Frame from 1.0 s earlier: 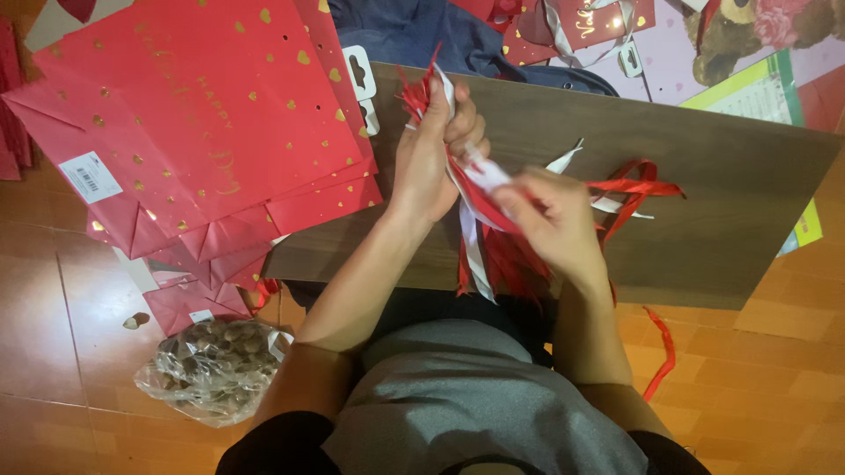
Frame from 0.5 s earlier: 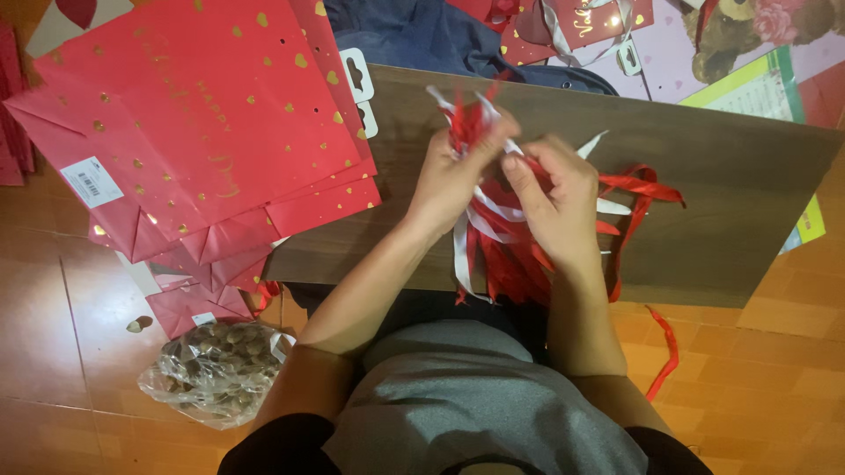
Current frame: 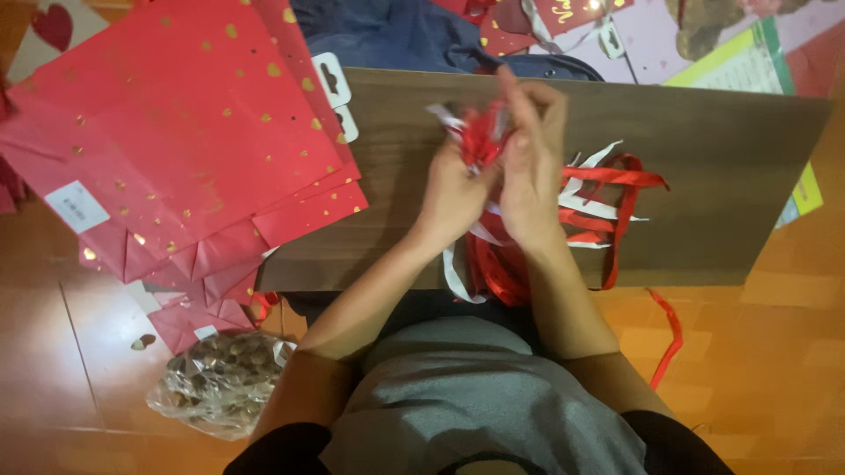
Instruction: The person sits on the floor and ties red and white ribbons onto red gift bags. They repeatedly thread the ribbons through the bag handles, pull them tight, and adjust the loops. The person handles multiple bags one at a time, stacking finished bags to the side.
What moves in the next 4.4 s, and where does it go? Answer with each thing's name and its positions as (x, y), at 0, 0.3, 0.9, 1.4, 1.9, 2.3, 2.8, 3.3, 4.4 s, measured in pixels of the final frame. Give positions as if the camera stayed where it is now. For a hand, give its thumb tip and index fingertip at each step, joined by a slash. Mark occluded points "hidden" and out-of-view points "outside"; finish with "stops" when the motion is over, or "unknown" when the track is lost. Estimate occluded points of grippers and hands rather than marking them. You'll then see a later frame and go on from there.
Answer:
bunch of red and white ribbons: (486, 178) (482, 181) (482, 199) (487, 196) (497, 191) (502, 194) (526, 201) (458, 160) (472, 11)
left hand: (506, 150)/(500, 130) (500, 138)/(501, 128) (476, 116)/(482, 131) (496, 140)/(498, 114) (467, 121)/(485, 118) (461, 102)/(484, 117) (541, 140)/(552, 127) (393, 57)/(406, 62) outside
right hand: (521, 141)/(504, 77) (511, 160)/(498, 83) (569, 172)/(573, 84) (534, 189)/(550, 94) (584, 206)/(570, 172) (593, 194)/(589, 189) (593, 162)/(599, 159) (469, 174)/(468, 147) outside

